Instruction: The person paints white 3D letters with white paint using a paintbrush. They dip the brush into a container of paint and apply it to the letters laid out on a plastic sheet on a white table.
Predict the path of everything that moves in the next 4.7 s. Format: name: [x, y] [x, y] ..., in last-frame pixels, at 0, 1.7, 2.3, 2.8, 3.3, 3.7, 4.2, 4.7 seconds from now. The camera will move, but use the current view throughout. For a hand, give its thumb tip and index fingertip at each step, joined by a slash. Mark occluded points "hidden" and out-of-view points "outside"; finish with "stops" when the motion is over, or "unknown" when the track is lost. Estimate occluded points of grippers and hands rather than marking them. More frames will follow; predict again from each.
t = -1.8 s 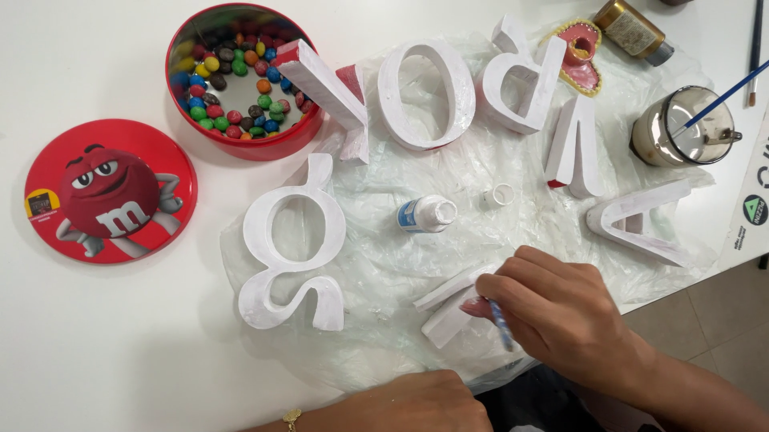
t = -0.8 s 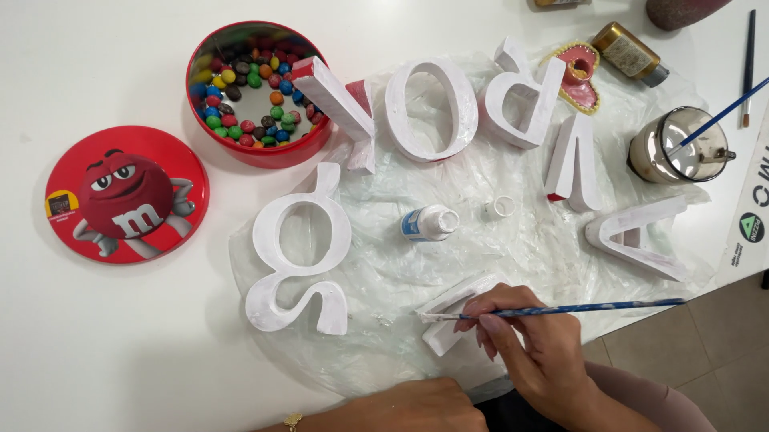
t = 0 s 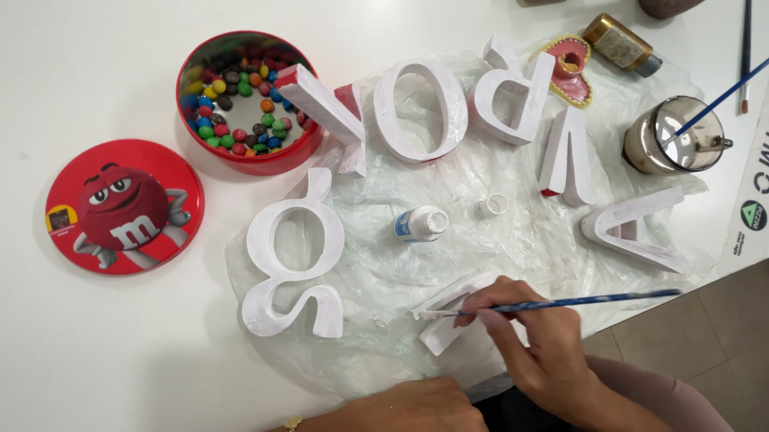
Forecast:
paint-stained blue paintbrush: [547, 304] [663, 294] [589, 320] [688, 340] [712, 346] [722, 353] [657, 364] [666, 350]
left hand: outside outside outside outside outside [437, 354]/[409, 349] [441, 353]/[431, 342] [444, 350]/[435, 340]
right hand: [487, 312]/[471, 307] [590, 288]/[571, 284] [522, 326]/[507, 323] [666, 326]/[648, 321] [685, 330]/[681, 324] [665, 331]/[664, 326] [615, 355]/[607, 341] [633, 339]/[617, 325]

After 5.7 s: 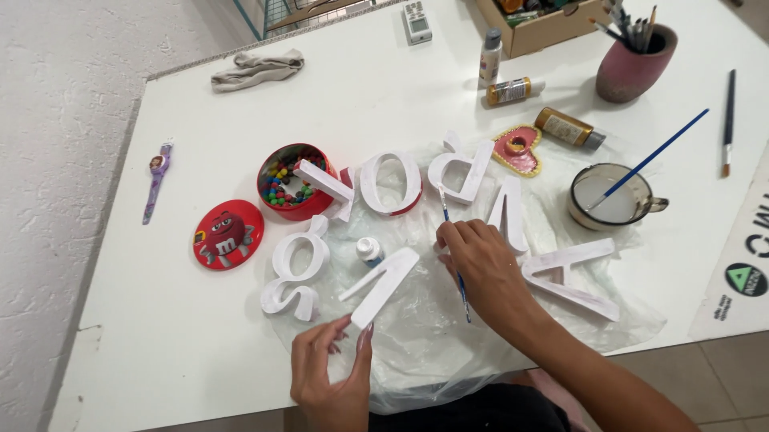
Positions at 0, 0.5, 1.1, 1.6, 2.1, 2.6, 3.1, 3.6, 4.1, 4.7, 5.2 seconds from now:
paint-stained blue paintbrush: [454, 254] [514, 260] outside [731, 299] [610, 286] [660, 286] [491, 309] [484, 320] [550, 317] [507, 331] [518, 333]
small white letter V: [381, 284] [409, 250] [420, 238] stops
white letter A: [570, 274] [570, 274] [570, 274] [570, 274] [566, 282] [580, 296] [450, 320] [403, 326] [403, 326] [420, 332] [416, 332]
small white bottle cap: [465, 244] [481, 242] [699, 266] [663, 271] stops
left hand: [365, 324]/[349, 318] [398, 287]/[385, 283] [423, 274]/[399, 266] [444, 320]/[450, 311] [397, 368]/[370, 312] [361, 346]/[347, 325] [365, 352]/[351, 331] [357, 354]/[343, 335] [381, 342]/[366, 307] [391, 356]/[378, 321] [350, 337]/[335, 311]
right hand: [444, 256]/[445, 251] [476, 255]/[489, 237] [703, 269]/[756, 281] [653, 286]/[713, 284] [572, 319]/[586, 276] [592, 343]/[637, 307] [465, 352]/[480, 302] [444, 344]/[453, 308] [534, 308]/[527, 305] [482, 333]/[481, 318] [500, 325]/[488, 313]

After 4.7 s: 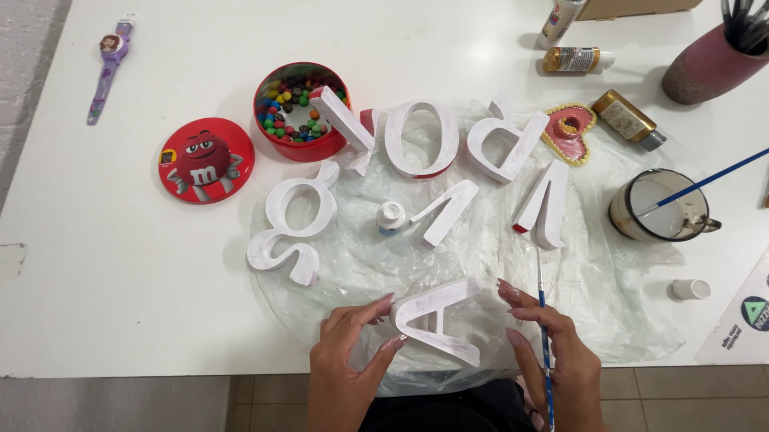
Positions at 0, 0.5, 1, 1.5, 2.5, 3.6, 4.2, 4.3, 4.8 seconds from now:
paint-stained blue paintbrush: [544, 336] [563, 343] [592, 355] [510, 303] [514, 296] [521, 292] [506, 291] [497, 290] [527, 293]
left hand: [402, 339]/[391, 299] [362, 315]/[349, 284] [435, 405]/[401, 391] [398, 411]/[369, 387] [395, 396]/[370, 383] [398, 385]/[375, 378] stops
right hand: [513, 332]/[516, 317] [542, 330]/[531, 315] [581, 340]/[546, 310] [493, 298]/[473, 303] [486, 288]/[481, 297] [486, 287]/[484, 286] [472, 290]/[469, 289] [466, 289]/[461, 290] [492, 287]/[482, 290]

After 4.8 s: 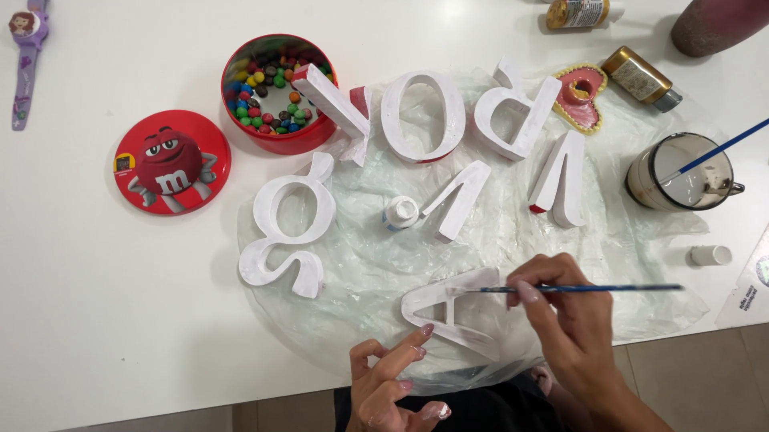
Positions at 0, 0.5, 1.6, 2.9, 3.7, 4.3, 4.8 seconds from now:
paint-stained blue paintbrush: [565, 288] [535, 301] [504, 240] [579, 287] [593, 281] [603, 269] [584, 276]
left hand: [430, 397]/[407, 392] [430, 396]/[407, 394] [409, 243]/[372, 175] [461, 407]/[434, 380] [464, 405]/[437, 379] [462, 401]/[438, 375] [459, 400]/[439, 371]
right hand: [524, 285]/[511, 288] [501, 299]/[486, 305] [453, 227]/[449, 230] [540, 290]/[535, 289] [551, 284]/[547, 285] [557, 270]/[551, 272] [538, 275]/[529, 275]

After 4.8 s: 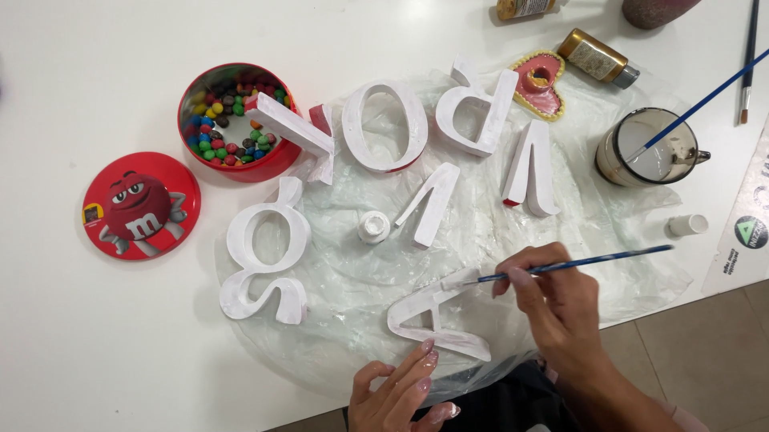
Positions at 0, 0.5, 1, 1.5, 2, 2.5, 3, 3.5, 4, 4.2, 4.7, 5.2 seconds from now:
paint-stained blue paintbrush: [559, 266] [583, 262] [525, 287] [574, 285] [548, 300] [542, 304] [617, 286] [616, 285] [605, 260] [605, 262] [626, 260] [564, 299]
right hand: [514, 271]/[506, 272] [533, 264]/[529, 267] [482, 289]/[475, 289] [518, 281]/[516, 285] [501, 297]/[494, 297] [497, 302]/[489, 300] [561, 278]/[555, 280] [561, 278]/[552, 281] [556, 259]/[545, 262] [555, 260]/[545, 263] [573, 255]/[567, 260] [512, 299]/[506, 297]

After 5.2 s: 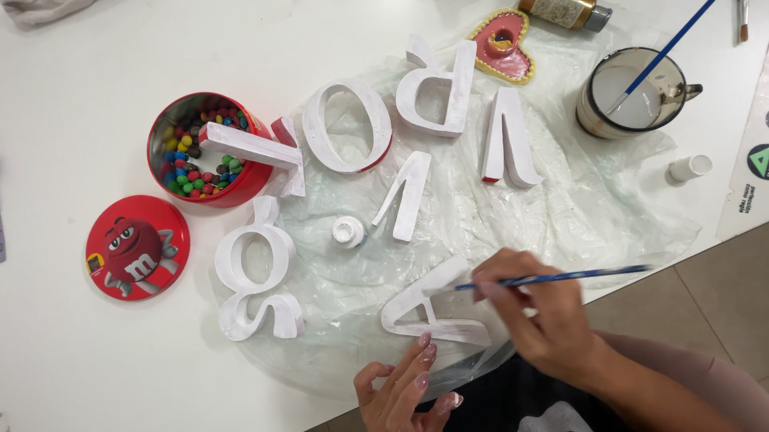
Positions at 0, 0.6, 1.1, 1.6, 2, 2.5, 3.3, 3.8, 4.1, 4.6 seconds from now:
paint-stained blue paintbrush: [541, 278] [549, 270] [496, 287] [497, 290] [511, 290] [490, 374] [500, 397] [552, 306] [515, 266] [564, 251]
left hand: [455, 389]/[428, 370] [448, 390]/[425, 375] [448, 396]/[425, 378] [446, 395]/[425, 382] [449, 397]/[425, 383] [448, 410]/[424, 388] [443, 403]/[419, 382] [445, 398]/[424, 379] stops
right hand: [487, 286]/[482, 284] [496, 273]/[492, 277] [451, 295]/[446, 294] [450, 295]/[444, 299] [455, 296]/[450, 296] [460, 362]/[436, 347] [500, 400]/[486, 382] [546, 309]/[524, 312] [497, 278]/[489, 299] [539, 263]/[522, 281]

